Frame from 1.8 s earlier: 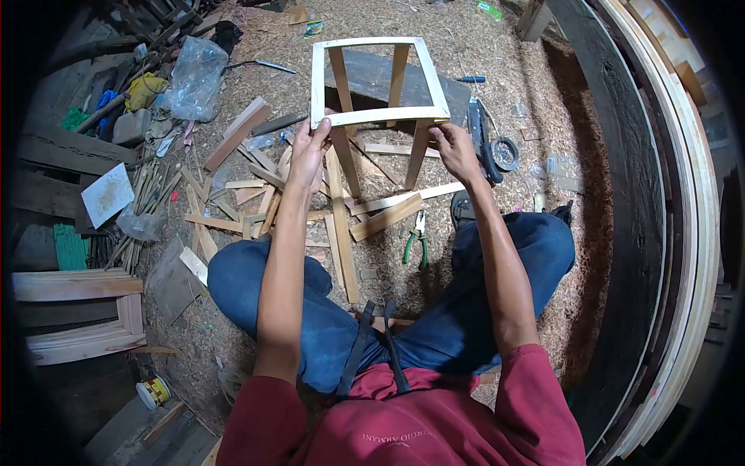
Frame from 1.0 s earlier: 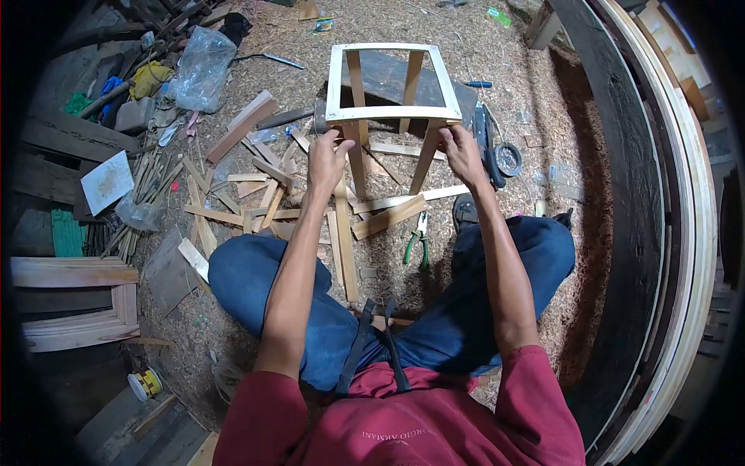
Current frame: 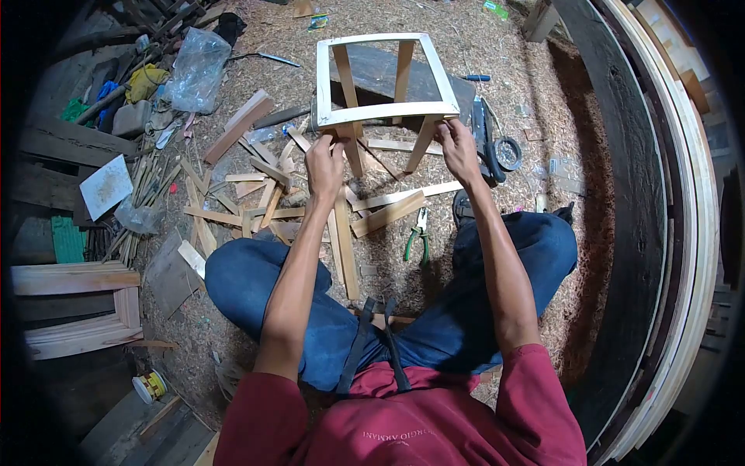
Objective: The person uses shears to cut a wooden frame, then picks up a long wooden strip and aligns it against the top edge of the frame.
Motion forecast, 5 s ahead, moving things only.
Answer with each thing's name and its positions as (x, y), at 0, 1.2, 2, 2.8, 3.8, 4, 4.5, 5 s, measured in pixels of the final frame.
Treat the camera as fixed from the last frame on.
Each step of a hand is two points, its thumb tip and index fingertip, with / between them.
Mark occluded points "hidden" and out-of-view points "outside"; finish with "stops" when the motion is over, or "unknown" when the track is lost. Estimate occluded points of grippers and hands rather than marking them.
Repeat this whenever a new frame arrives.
four-legged wooden stool frame: (384, 96) (386, 101) (382, 104) (395, 72) outside outside outside (434, 31)
left hand: (338, 144)/(336, 142) (341, 144)/(334, 143) (324, 122)/(320, 113) (317, 95)/(318, 77) outside outside outside (410, 78)/(412, 83)
right hand: (440, 124)/(437, 122) (439, 132)/(440, 125) (447, 116)/(444, 112) (496, 95)/(485, 86) outside outside (484, 3)/(494, 8) (453, 81)/(454, 82)

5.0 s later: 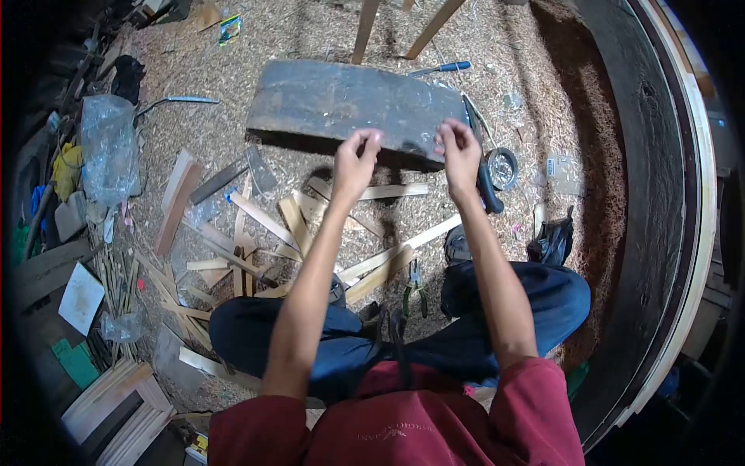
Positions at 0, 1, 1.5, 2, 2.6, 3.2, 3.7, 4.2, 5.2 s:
long pale wooden strip: (402, 248) (402, 248) (398, 249) (402, 218) (392, 195) (403, 124) (404, 127) (398, 121) (399, 122)
left hand: (378, 136)/(381, 137) (356, 230)/(356, 229) (363, 272)/(361, 262) (371, 230)/(370, 222) (380, 212)/(379, 195) (395, 132)/(398, 115) (399, 132)/(400, 116) (394, 124)/(394, 108) (401, 129)/(407, 114)
right hand: (444, 127)/(443, 121) (413, 221)/(414, 221) (421, 221)/(422, 220) (414, 219)/(418, 215) (403, 200)/(405, 190) (429, 137)/(432, 121) (439, 136)/(440, 122) (438, 129)/(440, 118) (467, 148)/(473, 133)

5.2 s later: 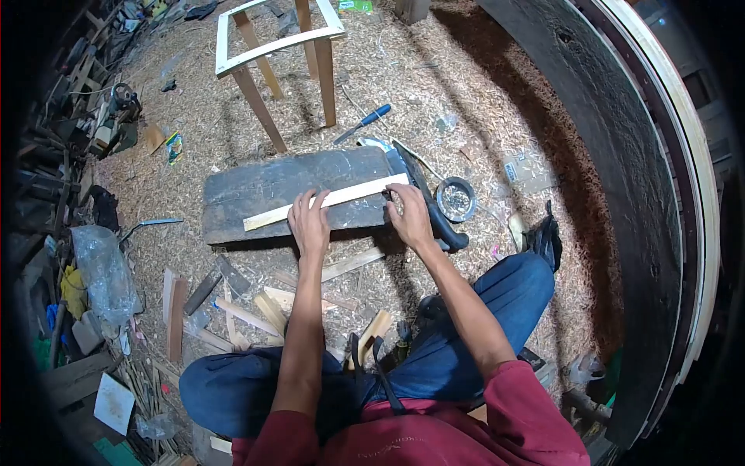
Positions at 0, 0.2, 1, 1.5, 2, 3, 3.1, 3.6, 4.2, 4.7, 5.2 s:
long pale wooden strip: (328, 199) (328, 200) (327, 199) (327, 199) (327, 199) (313, 195) (305, 185) (287, 156) (283, 188) (286, 152) (273, 118)
hand saw with black handle: (398, 168) (398, 168) (398, 168) (415, 196) (425, 174) (393, 154) (390, 137) (382, 111) (359, 119) (363, 123) (351, 119)
left hand: (324, 210)/(325, 192) (326, 212)/(326, 194) (402, 220)/(405, 214) (411, 246)/(412, 241) (375, 215)/(375, 209) (243, 214)/(228, 216) (227, 200)/(217, 206) (206, 183)/(197, 185) (227, 205)/(230, 208) (229, 164)/(231, 170) (213, 140)/(213, 144)
right hand: (392, 204)/(392, 186) (394, 204)/(394, 188) (437, 209)/(439, 203) (425, 249)/(425, 235) (417, 205)/(424, 201) (396, 175)/(405, 173) (393, 161)/(403, 161) (378, 133)/(389, 126) (358, 160)/(372, 151) (357, 182)/(370, 167) (363, 85)/(362, 81)

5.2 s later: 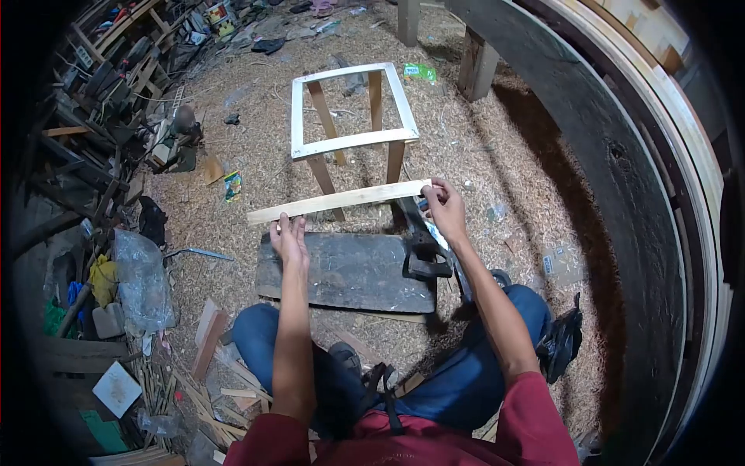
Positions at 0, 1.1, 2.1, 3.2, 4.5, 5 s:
long pale wooden strip: (340, 199) (314, 155) (318, 156) stops
left hand: (282, 213)/(280, 214) (277, 163)/(281, 166) (285, 165)/(288, 168) stops
right hand: (429, 191)/(428, 185) (417, 144)/(418, 139) (422, 144)/(423, 135) (419, 141)/(420, 130) stops

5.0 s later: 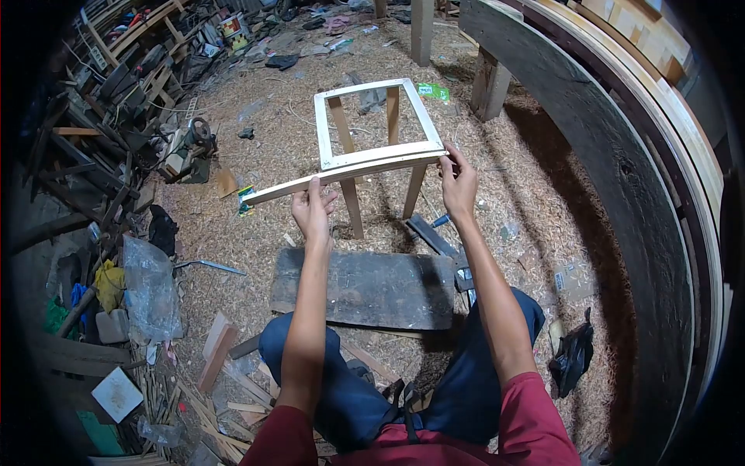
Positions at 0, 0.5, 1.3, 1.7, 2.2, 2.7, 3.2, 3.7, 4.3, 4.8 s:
left hand: (313, 178)/(317, 182) (311, 177)/(314, 181) (316, 175)/(318, 182) (315, 178)/(305, 188) (319, 180)/(291, 171) (334, 192)/(321, 184) (318, 180)/(306, 173) (315, 171)/(309, 168) (314, 172)/(310, 167) (309, 171)/(307, 168)
right hand: (444, 158)/(445, 145) (433, 161)/(442, 143) (434, 159)/(436, 144) (431, 160)/(435, 147) (431, 159)/(433, 146) (434, 161)/(433, 149) (428, 156)/(432, 141) stops

